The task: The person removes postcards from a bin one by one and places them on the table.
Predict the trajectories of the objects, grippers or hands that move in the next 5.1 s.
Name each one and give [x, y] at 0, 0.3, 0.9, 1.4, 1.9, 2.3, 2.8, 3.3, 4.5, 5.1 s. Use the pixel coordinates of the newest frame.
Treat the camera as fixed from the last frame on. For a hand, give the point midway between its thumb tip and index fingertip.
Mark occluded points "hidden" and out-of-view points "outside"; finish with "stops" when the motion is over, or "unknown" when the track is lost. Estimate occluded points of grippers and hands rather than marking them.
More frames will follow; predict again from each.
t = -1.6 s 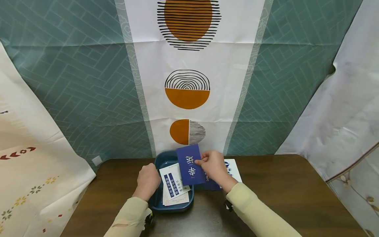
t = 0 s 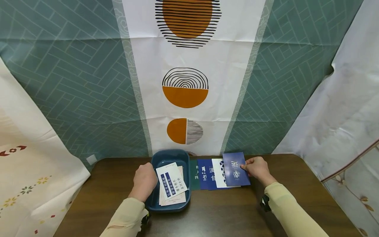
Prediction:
blue postcard with two large white characters: [236, 169] [236, 171] [234, 172] [234, 172] [227, 173] stops
right hand: [241, 167] [240, 168] [239, 171] [240, 171] [235, 163] [213, 154] [180, 162] [168, 179] [169, 181] [168, 185]

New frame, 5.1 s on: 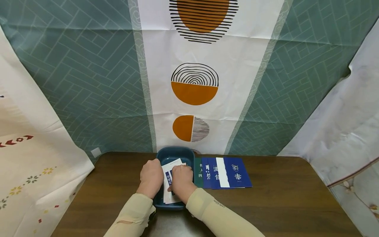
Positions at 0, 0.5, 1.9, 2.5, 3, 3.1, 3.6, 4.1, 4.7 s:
white postcard with two blue text stripes: [171, 176] [174, 174] [229, 153] [247, 169] [246, 172] stops
right hand: [172, 182] [178, 171] [234, 155] [252, 172] [251, 175] [251, 176] [252, 176] [252, 175] [218, 157]

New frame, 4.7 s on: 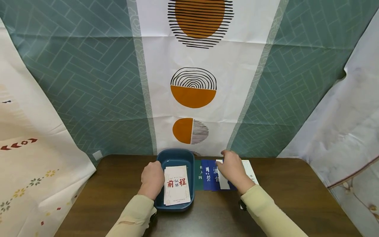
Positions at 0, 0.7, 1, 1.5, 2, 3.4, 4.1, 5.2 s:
cream postcard with large red characters: [176, 184] [176, 184] [172, 185] [172, 182] [172, 181] [189, 171] [224, 164] [253, 171]
right hand: [217, 159] [176, 172] [172, 180] [170, 189] [173, 188] [193, 170] [229, 165] [258, 175]

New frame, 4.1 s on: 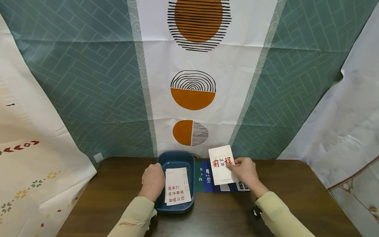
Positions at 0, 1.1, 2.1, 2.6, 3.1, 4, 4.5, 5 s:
cream postcard with large red characters: [223, 165] [253, 172] stops
right hand: [229, 166] [258, 176] [258, 177] [258, 178] [251, 166] [205, 155] [174, 171] [173, 184]

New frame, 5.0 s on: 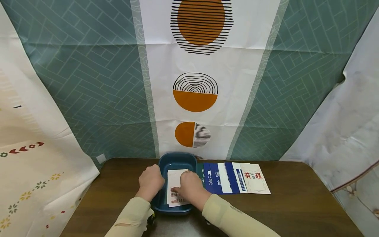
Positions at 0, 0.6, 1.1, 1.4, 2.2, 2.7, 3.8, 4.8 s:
cream postcard with three lines of red text: [176, 187] [176, 187] [176, 187] [176, 181] [219, 161] [253, 161] [263, 177] [262, 178]
right hand: [176, 186] [175, 191] [177, 184] [178, 181] [223, 161] [259, 160] [267, 177] [250, 159]

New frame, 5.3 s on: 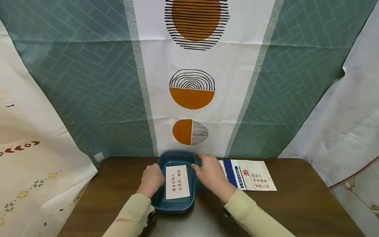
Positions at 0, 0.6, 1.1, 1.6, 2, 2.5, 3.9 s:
cream postcard with two lines of red text: [177, 182] [177, 182] [174, 180] [174, 179] [174, 178] [178, 172] [235, 152]
right hand: [194, 161] [172, 182] [171, 187] [172, 190] [175, 183] [182, 173] [244, 155]

